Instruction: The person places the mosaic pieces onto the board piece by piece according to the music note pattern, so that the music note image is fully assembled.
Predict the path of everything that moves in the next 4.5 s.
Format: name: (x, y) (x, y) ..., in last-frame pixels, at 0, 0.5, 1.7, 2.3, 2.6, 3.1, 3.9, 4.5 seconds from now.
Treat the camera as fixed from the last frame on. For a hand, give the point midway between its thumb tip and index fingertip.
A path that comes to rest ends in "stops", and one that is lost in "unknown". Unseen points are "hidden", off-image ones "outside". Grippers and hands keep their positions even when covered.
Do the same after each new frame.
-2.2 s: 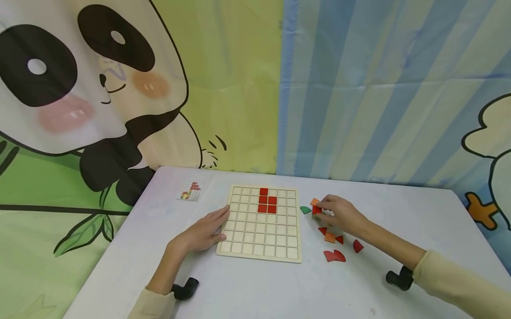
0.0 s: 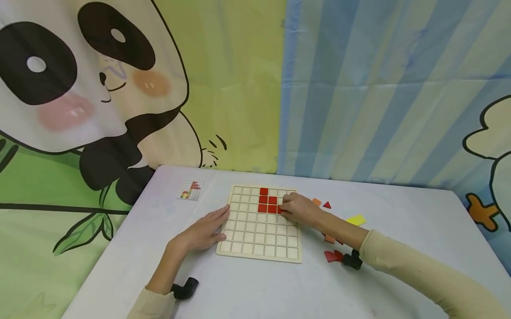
orange square tile: (332, 220) (332, 220) (330, 222) (330, 220) (330, 220) (318, 212) (260, 219) (260, 217)
right hand: (278, 214) (287, 225) (330, 228) (332, 229) (331, 228) (313, 219) (259, 225) (258, 223)

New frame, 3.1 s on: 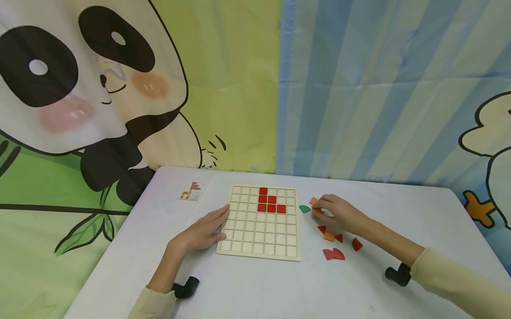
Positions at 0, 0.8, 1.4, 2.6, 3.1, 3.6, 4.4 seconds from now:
orange square tile: (316, 211) (259, 218) stops
right hand: (312, 217) (258, 224) (258, 222) (283, 238) (306, 239) (317, 225) (317, 221)

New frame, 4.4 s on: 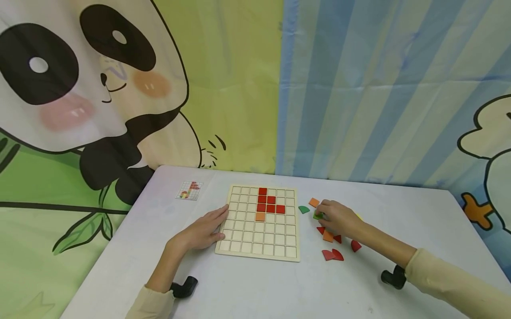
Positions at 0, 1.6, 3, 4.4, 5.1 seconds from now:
green square tile: (318, 215) (257, 228) stops
orange square tile: (314, 202) (314, 202) (314, 202) (313, 202) (291, 212)
right hand: (317, 222) (257, 232) (259, 232) (311, 207) (288, 216)

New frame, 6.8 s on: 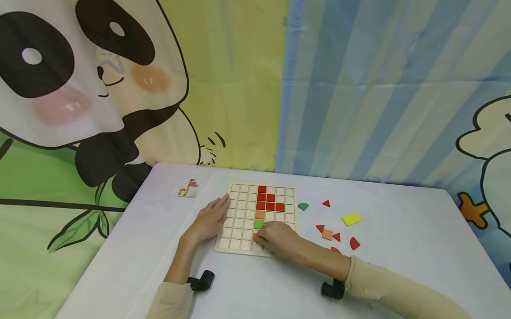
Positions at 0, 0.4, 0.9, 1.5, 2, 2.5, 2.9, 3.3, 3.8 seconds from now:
red quarter-circle tile: (336, 253) (336, 253) (336, 253) (336, 253) (336, 253) (336, 253) (335, 253) (336, 253) (303, 250)
right hand: (255, 242) (254, 240) (259, 246) (317, 235) (335, 245) (334, 255) (333, 258) (334, 257) (298, 254)

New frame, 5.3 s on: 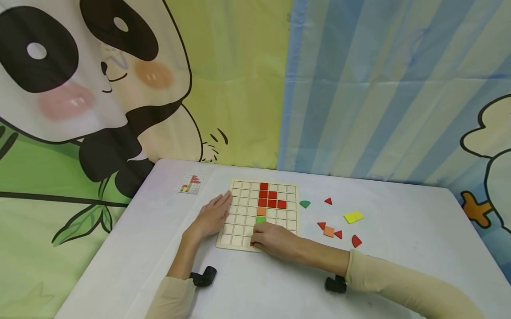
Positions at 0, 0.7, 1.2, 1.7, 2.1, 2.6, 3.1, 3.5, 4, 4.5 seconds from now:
red quarter-circle tile: (255, 244) (249, 254) (244, 262) (250, 263) (261, 247) (257, 244) stops
right hand: (251, 248) (256, 250) (242, 267) (248, 263) (259, 250) (254, 248) (256, 250) (284, 237) (331, 202) (329, 201)

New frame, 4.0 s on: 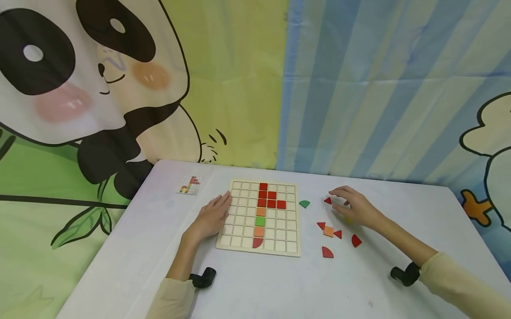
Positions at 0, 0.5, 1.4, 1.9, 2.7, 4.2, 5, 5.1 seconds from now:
red triangle tile: (328, 200) (328, 200) (327, 196) (290, 191) (271, 187) stops
right hand: (330, 202) (329, 201) (323, 202) (285, 195) (267, 190) (269, 189) (319, 236) (325, 236)

